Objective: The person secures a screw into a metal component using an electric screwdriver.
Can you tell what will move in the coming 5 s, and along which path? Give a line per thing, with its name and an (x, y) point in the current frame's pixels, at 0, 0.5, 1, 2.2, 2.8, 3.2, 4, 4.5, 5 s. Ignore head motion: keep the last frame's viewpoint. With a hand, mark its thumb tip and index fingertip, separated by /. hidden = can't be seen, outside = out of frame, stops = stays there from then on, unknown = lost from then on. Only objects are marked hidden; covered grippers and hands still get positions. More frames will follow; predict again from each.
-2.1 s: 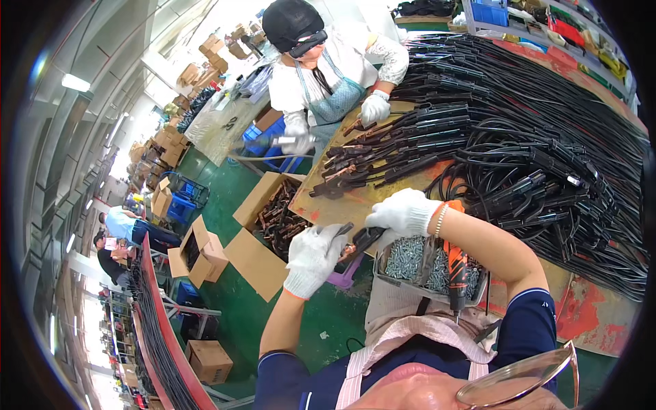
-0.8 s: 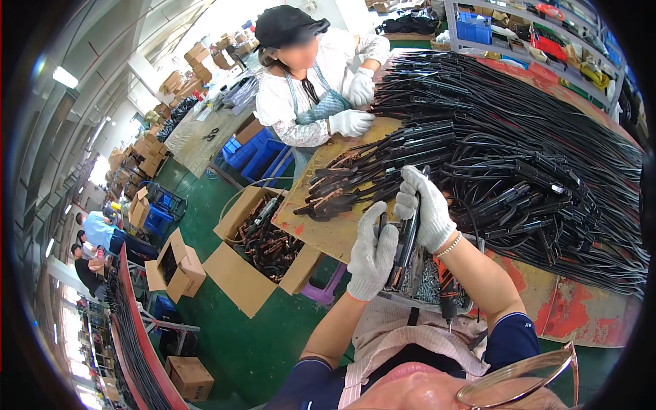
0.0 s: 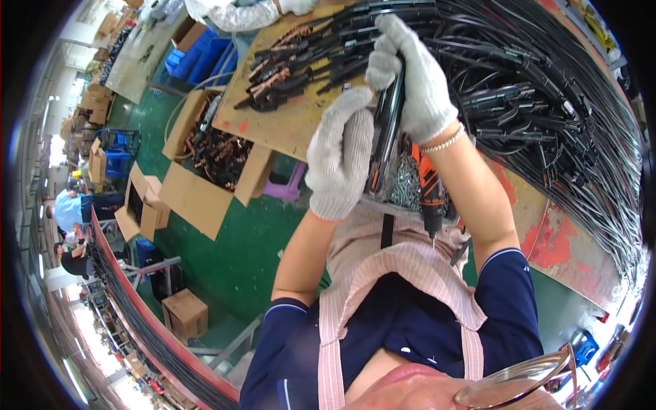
orange and black electric screwdriver: (429, 179) (429, 179) (432, 158) (437, 140) (467, 141) (478, 139) (493, 135) (474, 137) (482, 160)
black electrode holder with cable: (387, 123) (370, 101) (323, 93) (329, 111) (329, 108) (330, 109) (348, 129) (348, 128) (359, 137)
left hand: (363, 118)/(365, 97) (390, 140)/(357, 96) (344, 116)/(344, 115) (351, 118)/(352, 111) (350, 113)/(349, 112) (352, 117)/(352, 122) (324, 144)/(363, 136) (327, 141)/(367, 139) (344, 152)/(384, 148)
right hand: (392, 26)/(391, 38) (376, 24)/(372, 28) (430, 189)/(456, 148) (449, 132)/(464, 98) (492, 121)/(500, 89) (514, 111)/(514, 95) (528, 104)/(522, 92) (505, 109)/(504, 95) (524, 144)/(542, 120)

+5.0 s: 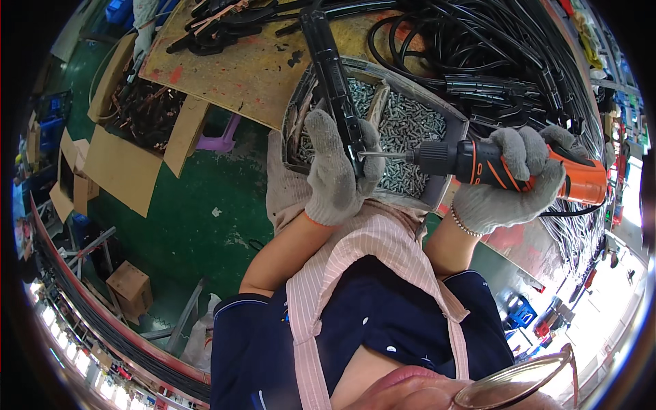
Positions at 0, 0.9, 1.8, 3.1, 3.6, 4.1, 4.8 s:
orange and black electric screwdriver: (512, 169) (518, 194) (545, 197) (534, 190) (519, 146) (507, 126) (523, 162)
black electrode holder with cable: (333, 90) (336, 84) (333, 85) (330, 74) (332, 76) (337, 75) (342, 76)
left hand: (313, 110)/(361, 108) (317, 108)/(369, 133) (316, 105)/(361, 109) (376, 129)/(345, 90) (378, 133)/(346, 94) (383, 134)/(343, 98) (386, 131)/(342, 96)
right hand: (559, 170)/(576, 149) (535, 203)/(586, 161) (562, 192)/(590, 174) (564, 189)/(577, 176) (567, 142)/(567, 126) (547, 116)/(547, 100) (561, 164)/(593, 137)

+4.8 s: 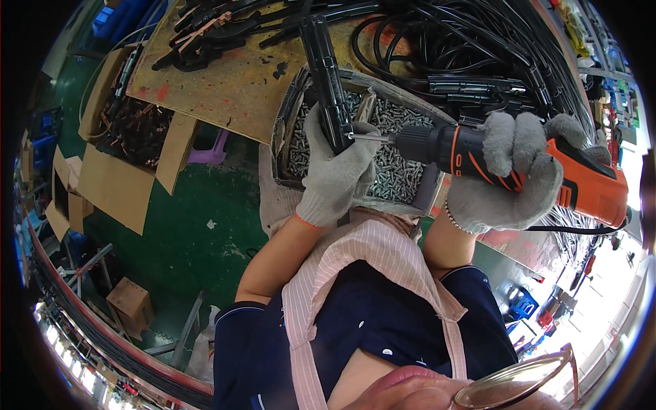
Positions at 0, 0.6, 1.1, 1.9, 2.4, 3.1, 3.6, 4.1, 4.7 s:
orange and black electric screwdriver: (512, 166) (501, 156) (527, 138) (537, 247) (468, 112) (408, 121) stops
black electrode holder with cable: (327, 84) (333, 86) (316, 84) (574, 83) hidden hidden hidden hidden hidden
left hand: (374, 138)/(328, 104) (373, 137)/(332, 109) (356, 136)/(324, 104) (586, 120)/(583, 118) (424, 58)/(403, 23) (230, 62)/(229, 42) (209, 3)/outside (219, 48)/(219, 30) (203, 29)/(199, 19)
right hand: (552, 164)/(583, 135) (511, 129)/(563, 98) (473, 116)/(514, 85) (554, 254)/(565, 251) (457, 132)/(502, 89) (424, 122)/(449, 94) (425, 123)/(444, 95) stops

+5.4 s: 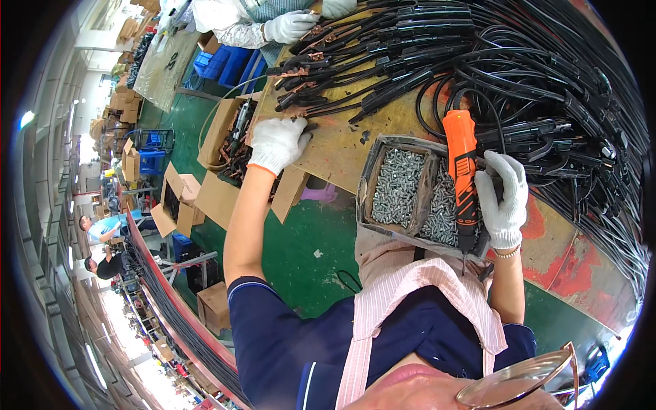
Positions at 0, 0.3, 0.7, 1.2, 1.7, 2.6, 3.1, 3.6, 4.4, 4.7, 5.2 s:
orange and black electric screwdriver: (462, 174) (462, 174) (462, 174) (462, 174) (462, 174) (462, 174) (462, 174) (462, 174) (469, 174) (513, 189) (492, 177)
black electrode holder with cable: (394, 91) (394, 91) (394, 91) (392, 88) (334, 136) (343, 155) (422, 150) (437, 177) (364, 125) (367, 126) (369, 130)
small black plastic jaw cover: hidden (304, 137) (303, 137) (277, 133) (289, 142) (323, 127) (388, 141) hidden hidden hidden hidden
left hand: (304, 135)/(300, 127) (292, 124)/(286, 110) (295, 143)/(298, 133) (278, 140)/(274, 132) (288, 159)/(289, 147) (321, 141)/(325, 126) (388, 166)/(408, 165) (420, 169)/(421, 147) (387, 144)/(390, 133) (377, 143)/(387, 131) (386, 146)/(389, 134)
right hand: (485, 176)/(490, 155) (485, 176)/(491, 157) (486, 176)/(492, 155) (404, 92)/(391, 77) (352, 130)/(327, 120) (358, 135)/(346, 136) (433, 81)/(416, 70) (469, 70)/(451, 72) (458, 193)/(488, 145) (515, 189)/(514, 135) (498, 156)/(514, 115)

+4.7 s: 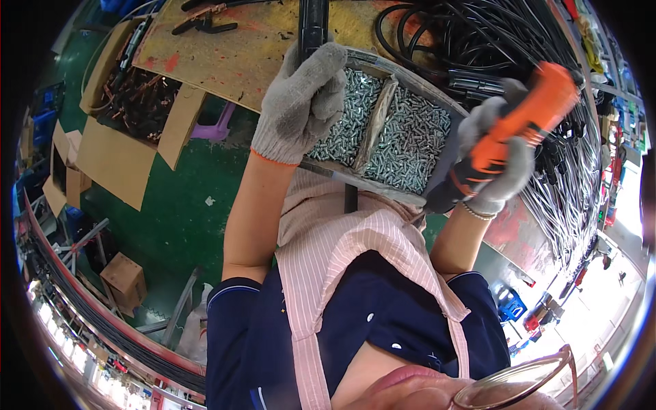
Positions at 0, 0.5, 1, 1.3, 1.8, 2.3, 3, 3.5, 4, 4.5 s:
orange and black electric screwdriver: (502, 138) (498, 120) (491, 111) (508, 115) (522, 115) (512, 127) (523, 199) (522, 195) (524, 175) (542, 184)
black electrode holder with cable: (313, 31) (313, 35) (316, 38) (312, 33) (324, 31) (342, 63) (351, 64) (353, 62) (356, 74) (342, 57)
left hand: (331, 51)/(342, 40) (346, 56)/(346, 44) (352, 59)/(344, 45) (348, 56)/(343, 46) (339, 66)/(354, 62) (295, 84)/(364, 90) (319, 83)/(376, 101) (329, 86)/(380, 103) (310, 83)/(364, 81) (361, 112)/(366, 110)
right hand: (513, 140)/(506, 86) (519, 102)/(533, 70) (498, 89)/(514, 60) (543, 97)/(547, 76) (554, 101)/(551, 89) (561, 117)/(556, 97) (549, 203)/(578, 163) (522, 179)/(568, 139) (500, 162)/(538, 128) (562, 180)/(579, 163)

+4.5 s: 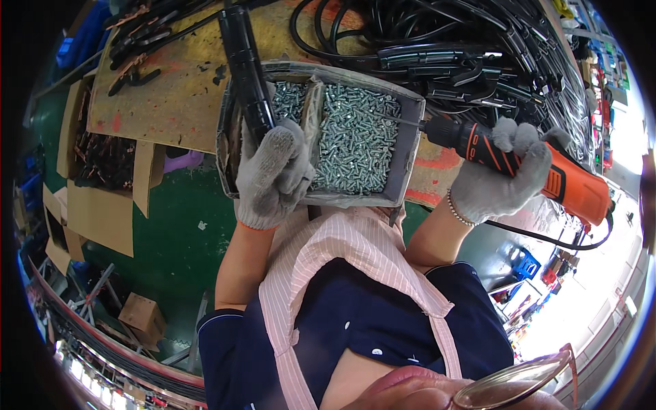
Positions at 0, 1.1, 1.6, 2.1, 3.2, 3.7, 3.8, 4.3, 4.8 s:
orange and black electric screwdriver: (518, 162) (523, 151) (484, 114) (490, 120) (473, 93) (531, 219) (531, 222) (507, 151) (346, 97)
black electrode holder with cable: (248, 77) (264, 74) (273, 67) (276, 68) (273, 79) (585, 43) (582, 55) hidden hidden
left hand: (281, 130)/(292, 123) (312, 127)/(289, 91) (321, 124)/(293, 90) (323, 124)/(287, 90) (320, 120)/(294, 93) (577, 136)/(568, 114) (595, 126)/(576, 94) (509, 52)/(500, 26) (146, 117)/(138, 102)
right hand: (543, 154)/(563, 128) (568, 159)/(571, 131) (551, 124)/(550, 84) (535, 128)/(546, 72) (412, 70)/(435, 39) (565, 233)/(575, 222) (566, 237)/(577, 230) (527, 170)/(550, 133) (345, 106)/(364, 53)

